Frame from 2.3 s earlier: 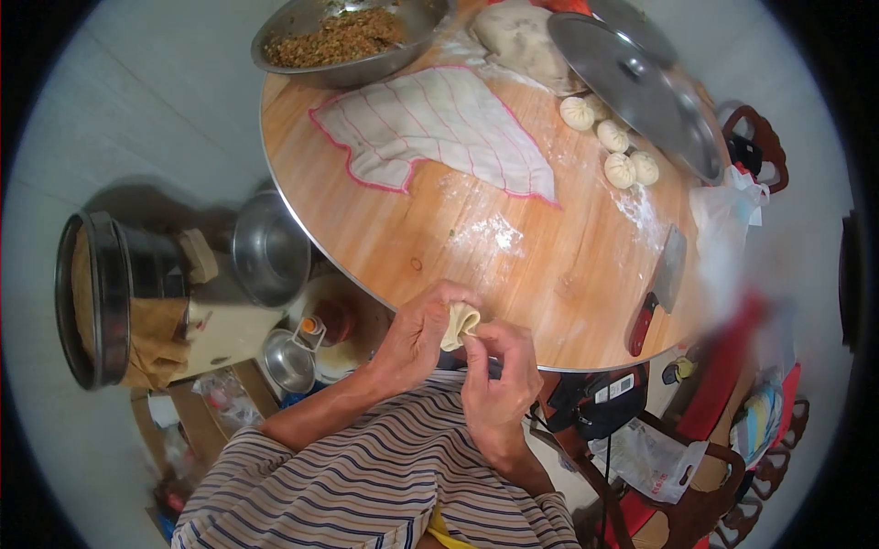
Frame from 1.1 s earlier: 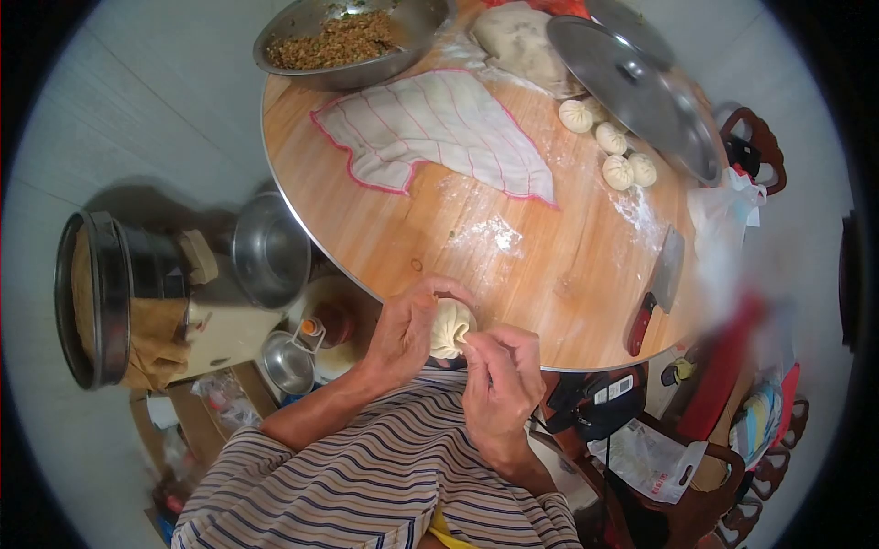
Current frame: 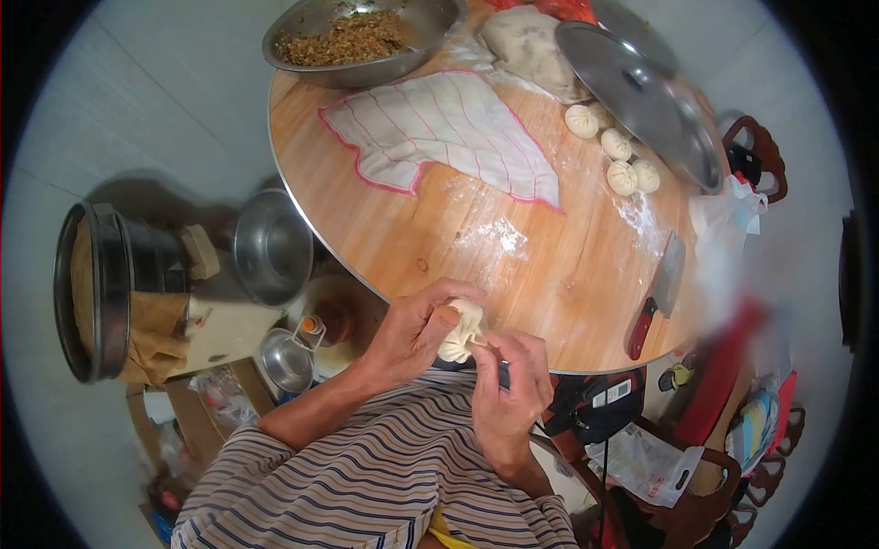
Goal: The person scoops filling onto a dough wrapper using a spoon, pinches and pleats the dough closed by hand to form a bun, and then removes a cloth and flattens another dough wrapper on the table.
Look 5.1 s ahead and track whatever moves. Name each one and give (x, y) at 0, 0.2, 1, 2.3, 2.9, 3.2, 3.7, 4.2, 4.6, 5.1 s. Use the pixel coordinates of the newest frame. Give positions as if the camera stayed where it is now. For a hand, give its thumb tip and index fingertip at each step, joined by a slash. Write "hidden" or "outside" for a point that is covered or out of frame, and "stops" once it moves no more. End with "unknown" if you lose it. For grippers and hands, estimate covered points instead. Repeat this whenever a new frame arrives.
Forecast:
pleated dough bun: (460, 332) (461, 333) (465, 340) (461, 348) (468, 349) (461, 357) (464, 370) (472, 365) (466, 377) (468, 391)
left hand: (457, 305)/(476, 300) (454, 301)/(477, 298) (466, 299)/(484, 313) (475, 304)/(478, 324) (469, 304)/(484, 320) (472, 302)/(477, 340) (493, 316)/(481, 345) (493, 324)/(507, 336) (495, 318)/(495, 356) (502, 331)/(496, 371)
right hand: (478, 341)/(485, 333) (479, 345)/(484, 339) (483, 347)/(485, 341) (482, 356)/(481, 348) (494, 355)/(491, 347) (490, 366)/(485, 355) (488, 370)/(486, 363) (496, 367)/(498, 361) (497, 378)/(491, 368) (495, 383)/(497, 378)

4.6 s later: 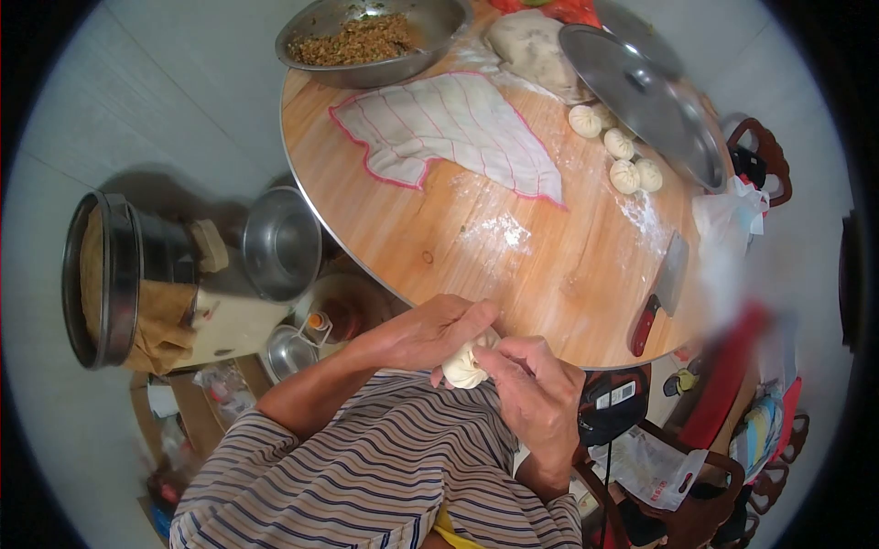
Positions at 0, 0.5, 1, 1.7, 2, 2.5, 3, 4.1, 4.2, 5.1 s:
pleated dough bun: (467, 362) (469, 376) (503, 344) (520, 340) (537, 341) (546, 332) (560, 299) (647, 201) (643, 203) (651, 205)
left hand: (495, 302)/(496, 344) (503, 316)/(497, 359) (480, 285)/(522, 307) (491, 264)/(538, 284) (502, 257)/(557, 284) (528, 251)/(567, 282) (531, 227)/(574, 267) (518, 177)/(556, 211) (508, 172)/(549, 207) (469, 177)/(490, 187)
right hand: (498, 364)/(491, 352) (496, 368)/(497, 363) (460, 379)/(531, 301) (467, 380)/(553, 283) (476, 371)/(546, 294) (494, 356)/(549, 294) (517, 343)/(595, 252) (636, 204)/(671, 192) (631, 207)/(667, 192) (628, 199)/(643, 197)

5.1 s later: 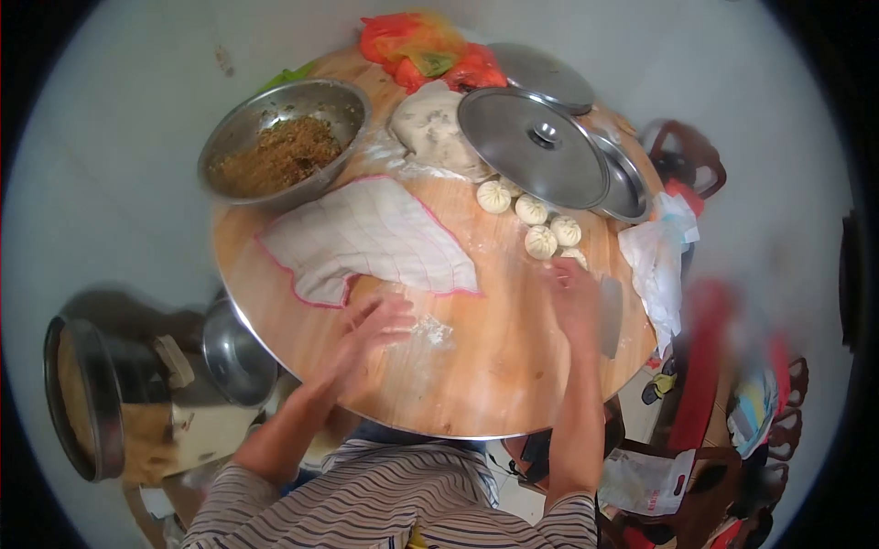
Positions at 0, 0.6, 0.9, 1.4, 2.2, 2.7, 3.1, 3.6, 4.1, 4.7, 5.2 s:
white cloth with pink trim: (364, 240) (338, 233) (321, 199) (307, 197) (302, 203) (331, 227) (357, 236) (357, 236) (357, 236) (346, 233) (348, 238)
flat round dough wrapper: hidden hidden (381, 202) (374, 197) (370, 183) (421, 317) (419, 341) (426, 347) stops
left hand: (377, 305)/(402, 303) (370, 244)/(385, 215) (290, 183)/(298, 142) (269, 184)/(278, 140) (255, 187)/(265, 149) (399, 226)/(429, 196) (388, 339)/(420, 315) (398, 382)/(425, 351) (397, 397)/(419, 364) (330, 308)/(340, 284) (324, 307)/(329, 296)
right hand: (540, 274)/(557, 264) (425, 185)/(422, 191) (423, 215)/(423, 209) (374, 200)/(392, 196) (375, 167)/(373, 169) (438, 286)/(428, 278) (434, 350)/(454, 331) (429, 314)/(451, 271) (407, 285)/(416, 244) (401, 210)/(410, 208) (382, 176)/(377, 169)

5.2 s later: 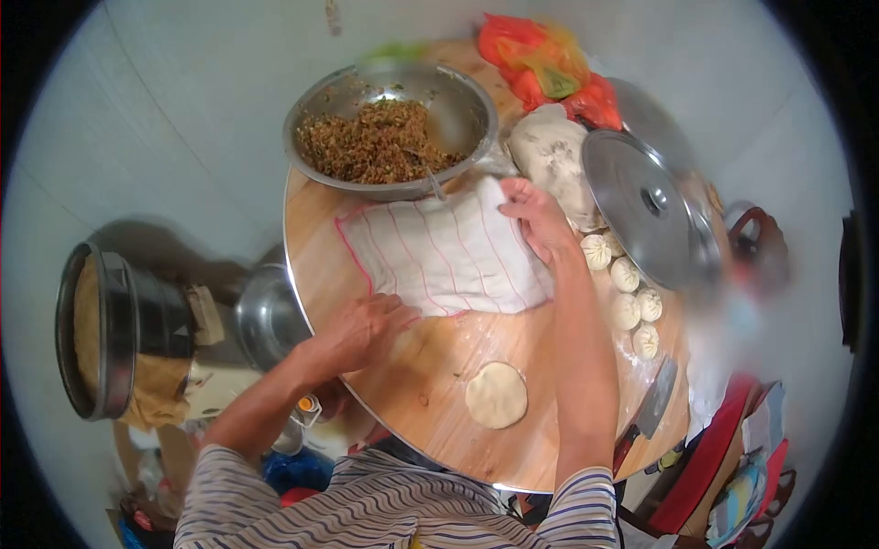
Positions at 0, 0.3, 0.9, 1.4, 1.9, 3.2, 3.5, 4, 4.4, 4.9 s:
flat round dough wrapper: (496, 395) (496, 395) (496, 397) (497, 412) (496, 411) (511, 411) (514, 406) (510, 406) (500, 417) (496, 410)
left hand: (403, 329)/(411, 317) (406, 342)/(418, 325) (455, 429)/(491, 411) (456, 470)/(493, 441) (462, 454)/(500, 422) (482, 423)/(513, 399) (478, 427)/(509, 400) (521, 389)/(528, 366) (511, 404)/(510, 390) (466, 428)/(470, 385)
right hand: (500, 203)/(494, 191) (536, 232)/(529, 209) (540, 317)/(568, 291) (554, 320)/(580, 294) (539, 332)/(569, 301) (517, 327)/(541, 294) (574, 352)/(601, 329) (545, 401)/(563, 388) (522, 409)/(535, 402) (526, 337)/(536, 309)

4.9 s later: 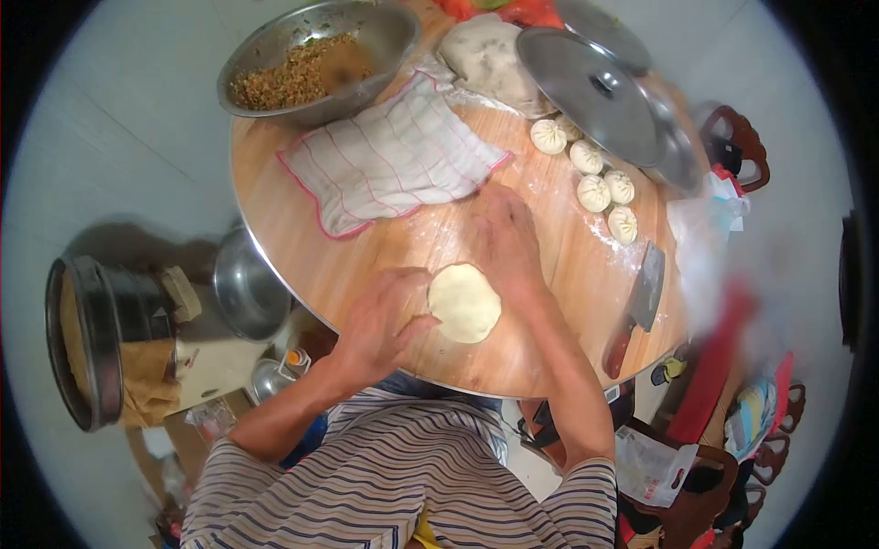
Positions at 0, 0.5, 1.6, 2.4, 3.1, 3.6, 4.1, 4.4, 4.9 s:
flat round dough wrapper: (464, 303) (462, 302) (458, 303) (456, 304) (484, 287) stops
left hand: (434, 328)/(427, 275) (459, 312)/(462, 224) (438, 356)/(459, 315) (426, 331)/(438, 300) (441, 333)/(451, 312) (451, 317)/(475, 283) (450, 319)/(480, 288) (445, 319)/(475, 289) (441, 329)/(472, 296)
right hand: (483, 221)/(487, 189) (483, 249)/(493, 206) (464, 201)/(494, 160) (504, 209)/(521, 191) (490, 265)/(496, 248) (457, 204)/(466, 159) (497, 213)/(514, 173) (510, 226)/(533, 191) (421, 213)/(426, 165)

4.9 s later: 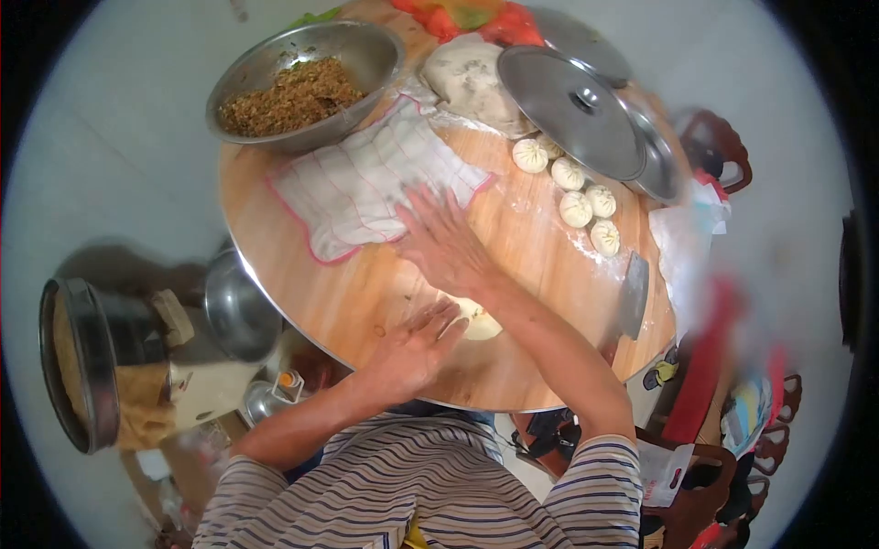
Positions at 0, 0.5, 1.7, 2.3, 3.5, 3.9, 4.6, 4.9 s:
flat round dough wrapper: (471, 306) (475, 304) (488, 312) (437, 326) (450, 336) stops
left hand: (431, 348)/(460, 316) (449, 289)/(465, 269) (469, 310)/(469, 275) (416, 384)/(432, 341) (459, 421)/(457, 365) (456, 405)/(474, 365) (456, 413)/(475, 376) (441, 411)/(457, 378)
right hand: (408, 237)/(412, 190) (498, 273)/(511, 275) (485, 283)/(475, 260) (424, 250)/(438, 203) (470, 319)/(479, 316) (437, 270)/(446, 226) (411, 249)/(420, 199) (481, 264)/(508, 223)

